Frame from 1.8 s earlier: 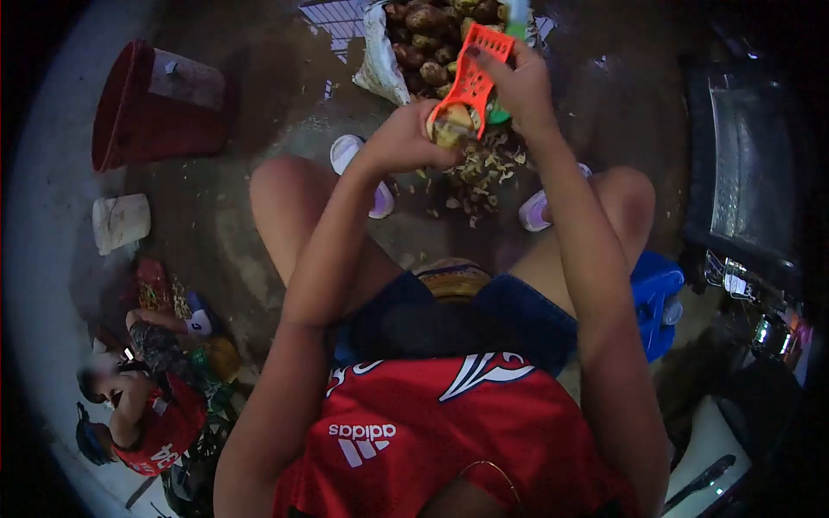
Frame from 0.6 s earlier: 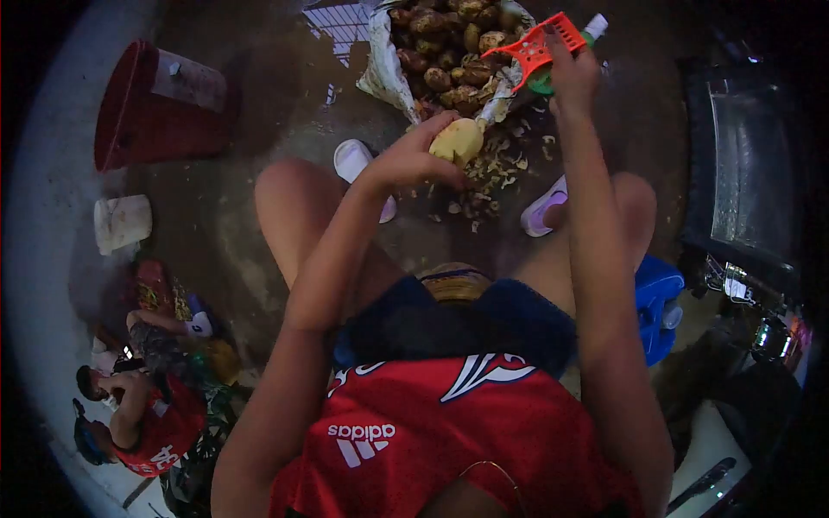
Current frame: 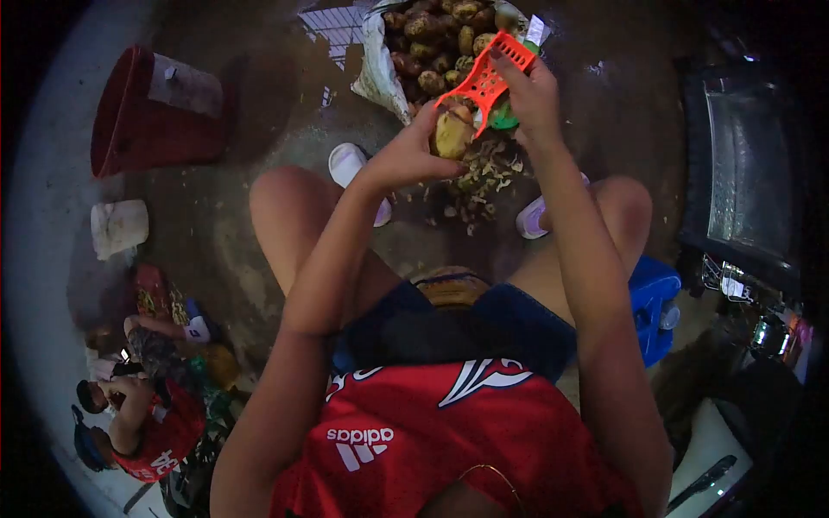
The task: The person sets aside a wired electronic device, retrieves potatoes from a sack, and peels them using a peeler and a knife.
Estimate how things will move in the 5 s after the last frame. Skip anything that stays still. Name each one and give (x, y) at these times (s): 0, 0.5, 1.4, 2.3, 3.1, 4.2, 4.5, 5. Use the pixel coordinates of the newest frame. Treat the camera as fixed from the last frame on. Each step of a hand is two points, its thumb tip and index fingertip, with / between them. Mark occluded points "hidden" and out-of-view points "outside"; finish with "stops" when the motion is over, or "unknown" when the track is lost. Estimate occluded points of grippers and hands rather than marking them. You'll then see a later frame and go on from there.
orange plastic peeler: (486, 82) (468, 99) (532, 54) (477, 89) (535, 61) (497, 74) (502, 69) (514, 70)
green-handled knife: (530, 48) (502, 46) (587, 39) (530, 50) (586, 43) (561, 43) (568, 38) (568, 45)
mostly peeled yellow potato: (453, 131) (452, 140) (459, 142) (452, 128) (455, 136) (458, 113) (459, 112) (446, 118)
left hand: (466, 166)/(464, 116) (464, 171)/(466, 120) (468, 185)/(478, 126) (433, 100)/(466, 104) (440, 108)/(474, 117) (436, 85)/(464, 85) (436, 86)/(461, 86) (429, 97)/(456, 99)
right hand: (498, 55)/(498, 49) (466, 72)/(471, 65) (547, 36)/(552, 32) (488, 61)/(491, 63) (558, 40)/(558, 35) (515, 46)/(520, 43) (529, 50)/(531, 49) (535, 47)/(535, 40)

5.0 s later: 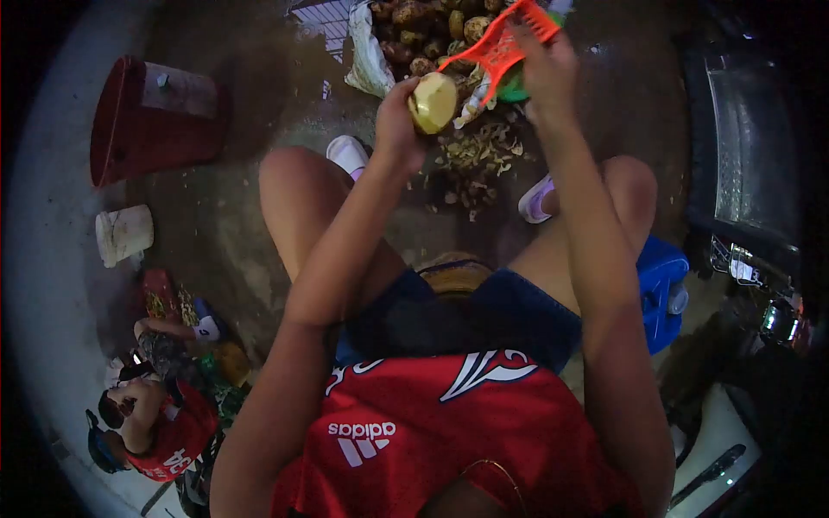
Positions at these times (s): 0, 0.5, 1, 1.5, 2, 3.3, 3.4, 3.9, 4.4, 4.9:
orange plastic peeler: (500, 48) (550, 27) (518, 78) (450, 161) (451, 160) (446, 170) (445, 169) (462, 170) (453, 172) (437, 134)
green-handled knife: (554, 18) (616, 25) (528, 15) (439, 98) (437, 95) (437, 104) (435, 103) (436, 102) (435, 105) (438, 95)
mostly peeled yellow potato: (433, 102) (440, 107) (418, 85) (409, 81) (411, 79) (412, 80) (410, 81) (412, 84) (412, 82) (403, 76)
left hand: (413, 82)/(443, 82) (419, 79)/(449, 82) (427, 83)/(434, 63) (370, 64)/(412, 57) (371, 58)/(417, 56) (358, 54)/(414, 56) (358, 56)/(413, 54) (364, 50)/(416, 58) (358, 51)/(416, 52) (354, 61)/(403, 49)
right hand: (519, 22)/(520, 16) (569, 14)/(578, 20) (509, 44)/(509, 39) (447, 150)/(452, 131) (447, 146)/(454, 130) (439, 154)/(452, 142) (436, 155)/(447, 142) (443, 156)/(450, 140) (437, 155)/(451, 143) (444, 141)/(448, 127)

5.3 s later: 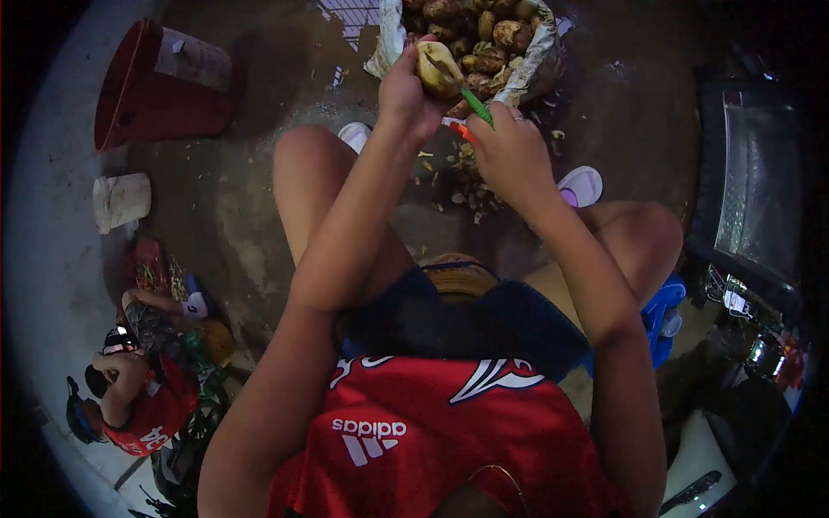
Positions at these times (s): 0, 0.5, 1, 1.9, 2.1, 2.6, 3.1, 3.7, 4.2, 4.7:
orange plastic peeler: (461, 129) (460, 134) (456, 135) (456, 128) (457, 128) (472, 168) (476, 168) (492, 174) (490, 177) (477, 185)
left hand: (407, 47)/(437, 39) (403, 44)/(436, 40) (404, 47)/(430, 42) (411, 48)/(437, 45) (416, 48)/(441, 49) (416, 47)/(439, 46) (416, 52)/(441, 50) (419, 42)/(452, 47) (411, 42)/(445, 43) (415, 43)/(446, 50)
right hand: (481, 137)/(475, 128) (478, 142)/(474, 127) (475, 145)/(468, 133) (472, 140)/(473, 133) (472, 140)/(471, 134) (466, 155)/(464, 130) (471, 155)/(479, 140) (476, 150)/(474, 141) (473, 154)/(472, 144) (460, 159)/(457, 152)

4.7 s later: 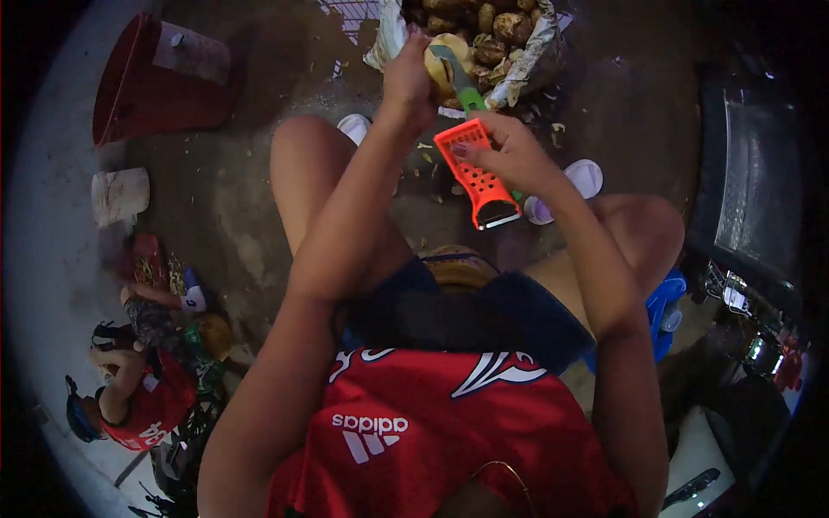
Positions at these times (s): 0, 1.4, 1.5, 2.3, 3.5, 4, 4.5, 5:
orange plastic peeler: (478, 175) (577, 128) (611, 116) (578, 110) (571, 102) (569, 104) (525, 91) (504, 99)
green-handled knife: (469, 97) (575, 66) (569, 81) (559, 86) (589, 57) (583, 57) (572, 76) outside
mostly peeled yellow potato: (447, 66) (454, 68) (449, 68) (292, 72) hidden hidden hidden hidden
brown-skinned potato: hidden hidden hidden hidden hidden (461, 43) (469, 99) (463, 102)
left hand: (416, 33)/(447, 40) (429, 42)/(478, 56) (427, 48)/(474, 63) (287, 62)/(301, 53) (444, 47)/(447, 30) (460, 48)/(463, 40) (461, 76)/(492, 82) (455, 83)/(481, 85)
right hand: (462, 149)/(459, 141) (574, 83)/(560, 75) (591, 79)/(571, 78) (575, 76)/(563, 80) (575, 68)/(568, 63) (572, 75)/(563, 67) (544, 79)/(536, 82) outside

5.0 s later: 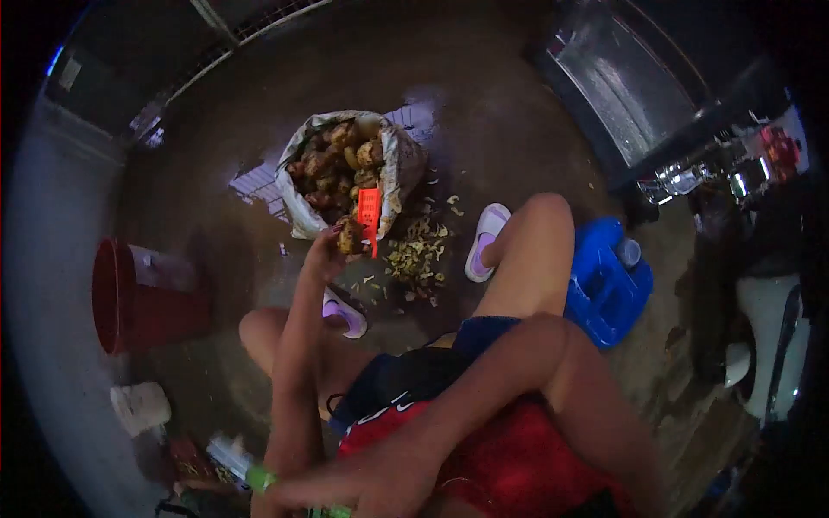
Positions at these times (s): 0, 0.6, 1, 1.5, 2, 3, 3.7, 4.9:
orange plastic peeler: (369, 218) (369, 212) (369, 211) (368, 212) (351, 194) (379, 208) (355, 177) (359, 165)
green-handled knife: (259, 478) hidden hidden hidden (389, 145) (364, 164) (378, 183) (384, 174)
brown-skinned potato: (347, 236) (346, 233) (349, 233) (348, 233) (342, 221) (328, 202) (347, 199) (346, 208)
left hand: (335, 227)/(352, 218) (334, 223)/(351, 214) (335, 226)/(352, 213) (333, 226)/(350, 214) (330, 215)/(347, 202) (309, 187)/(329, 182) (323, 188)/(350, 180) (331, 193)/(350, 189)
right hand: outside outside/(255, 512) (286, 509)/(252, 501) (295, 502)/(263, 500) (369, 168)/(366, 169) (371, 200)/(366, 194) (350, 163)/(353, 158) (355, 151)/(359, 146)

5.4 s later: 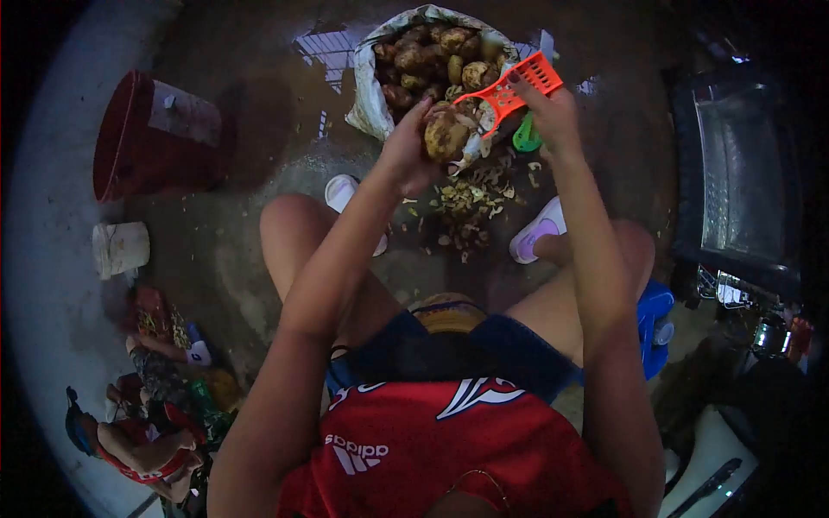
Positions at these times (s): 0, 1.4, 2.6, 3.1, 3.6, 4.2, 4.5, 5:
orange plastic peeler: (508, 95) (532, 82) (533, 80) (541, 75) (536, 81) (495, 117) (515, 91) (496, 107)
green-handled knife: (530, 124) (551, 115) (550, 111) (559, 108) (555, 116) (522, 144) (536, 128) (521, 138)
brown-skinned potato: (446, 133) (445, 140) (455, 148) (454, 146) (451, 149) (460, 148) (450, 146) (451, 151)
left hand: (433, 106)/(463, 112) (436, 106)/(458, 115) (456, 174)/(467, 132) (453, 174)/(460, 136) (455, 182)/(464, 138) (477, 180)/(477, 143) (460, 181)/(465, 138) (462, 187)/(470, 146)
right hand: (512, 78)/(516, 75) (543, 67)/(541, 65) (526, 73)/(528, 68) (545, 63)/(545, 59) (543, 66)/(543, 65) (503, 94)/(503, 88) (522, 76)/(521, 70) (501, 91)/(504, 81)

